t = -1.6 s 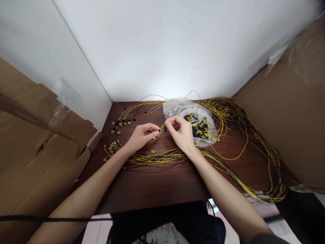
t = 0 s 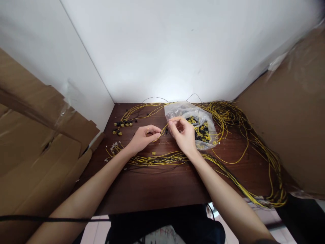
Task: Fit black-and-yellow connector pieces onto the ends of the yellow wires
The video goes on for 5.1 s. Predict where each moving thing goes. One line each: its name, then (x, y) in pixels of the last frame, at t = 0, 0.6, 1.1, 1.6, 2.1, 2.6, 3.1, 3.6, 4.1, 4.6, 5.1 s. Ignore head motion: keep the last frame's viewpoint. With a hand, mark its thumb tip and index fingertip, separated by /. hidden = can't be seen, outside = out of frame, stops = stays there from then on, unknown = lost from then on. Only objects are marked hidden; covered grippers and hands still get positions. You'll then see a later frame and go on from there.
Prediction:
yellow wire: (165, 128) (160, 136) (159, 134) (159, 134) (159, 134) (159, 133) (161, 131) (161, 130) (160, 134) stops
right hand: (171, 123)/(169, 123) (164, 131)/(160, 131) (163, 131)/(159, 131) (163, 131)/(159, 131) (163, 130)/(160, 131) (164, 128)/(162, 129) (167, 126)/(165, 127) (165, 127)/(163, 128) (163, 131)/(160, 130) (161, 132)/(159, 133) (163, 129)/(162, 128)

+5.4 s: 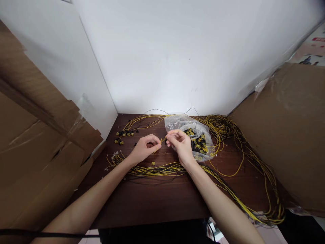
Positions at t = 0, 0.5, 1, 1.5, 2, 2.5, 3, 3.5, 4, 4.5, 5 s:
right hand: (167, 135)/(169, 134) (174, 132)/(176, 130) (164, 138)/(163, 137) (164, 140)/(162, 141) (161, 143)/(160, 142) (161, 143)/(160, 143) (163, 141)/(161, 142) (163, 141)/(161, 142) (168, 136)/(167, 136) (165, 138)/(164, 139) (164, 142)/(161, 143)

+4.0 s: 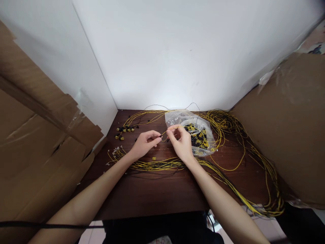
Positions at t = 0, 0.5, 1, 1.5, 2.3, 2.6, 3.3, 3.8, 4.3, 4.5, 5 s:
right hand: (169, 131)/(167, 131) (166, 133)/(164, 134) (164, 137)/(161, 138) (166, 133)/(163, 134) (166, 133)/(164, 133) (166, 134)/(163, 132) (165, 137)/(161, 138) (166, 138)/(163, 139) (165, 137)/(161, 138) stops

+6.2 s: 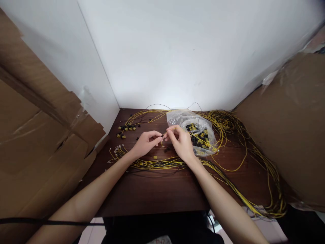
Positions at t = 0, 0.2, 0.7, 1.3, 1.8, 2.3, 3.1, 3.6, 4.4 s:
left hand: (163, 139)/(164, 140) (163, 138)/(164, 140) (163, 138)/(164, 141) (163, 137)/(164, 143) (162, 134)/(163, 132) (162, 136)/(161, 134) (158, 137)/(158, 138) stops
right hand: (168, 131)/(167, 132) (171, 129)/(169, 129) (169, 131)/(167, 132) (167, 132)/(166, 133) (167, 132)/(165, 133) (167, 132)/(166, 133) (163, 135)/(162, 136) stops

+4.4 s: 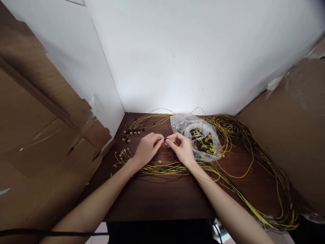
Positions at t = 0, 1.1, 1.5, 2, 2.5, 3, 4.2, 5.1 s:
yellow wire: (171, 141) (168, 128) (166, 127) (168, 131) (168, 131) (170, 133) (169, 142) (168, 145)
black connector piece: (165, 139) (162, 134) (157, 130) (158, 131) (160, 133) (160, 134) (165, 138) (167, 139)
yellow connector cap: (159, 162) (159, 162) (159, 162) (159, 162) (156, 159) (161, 147) (168, 138) (168, 140)
left hand: (163, 140)/(164, 141) (162, 137)/(161, 135) (157, 133)/(157, 130) (158, 134)/(158, 131) (160, 136)/(161, 133) (162, 137)/(163, 134) (166, 140)/(166, 137) (168, 142)/(168, 139)
right hand: (167, 141)/(167, 140) (167, 139)/(167, 140) (172, 159)/(170, 156) (164, 162)/(160, 158) (158, 160)/(155, 160) (163, 149)/(160, 146) (169, 139)/(167, 140) (171, 140)/(168, 141)

